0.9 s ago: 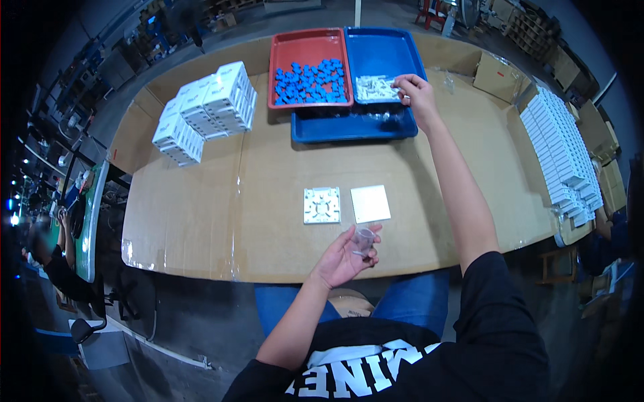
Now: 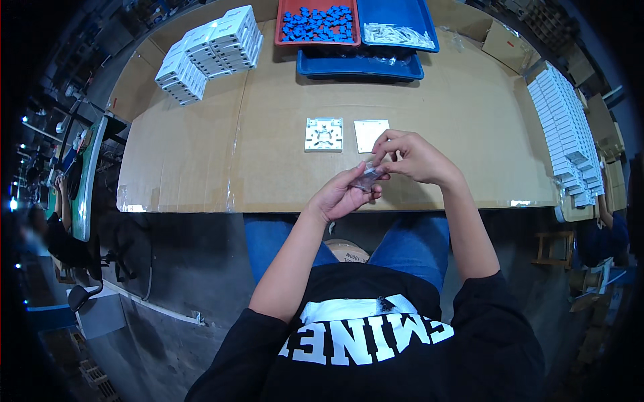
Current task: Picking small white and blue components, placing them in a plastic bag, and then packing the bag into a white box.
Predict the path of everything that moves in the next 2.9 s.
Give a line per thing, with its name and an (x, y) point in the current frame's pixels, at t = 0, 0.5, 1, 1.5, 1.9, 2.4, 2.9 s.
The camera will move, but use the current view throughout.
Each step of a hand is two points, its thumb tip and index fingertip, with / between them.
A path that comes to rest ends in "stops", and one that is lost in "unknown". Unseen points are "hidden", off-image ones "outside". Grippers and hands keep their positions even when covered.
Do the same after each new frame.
small white component: (370, 171) (367, 176) (364, 181) (361, 185) (364, 187) stops
right hand: (382, 167)/(378, 163) (376, 171)/(371, 167) (362, 170)/(360, 176) (382, 103)/(378, 107) (384, 38)/(382, 37) (376, 37)/(379, 35) (379, 33)/(382, 34)

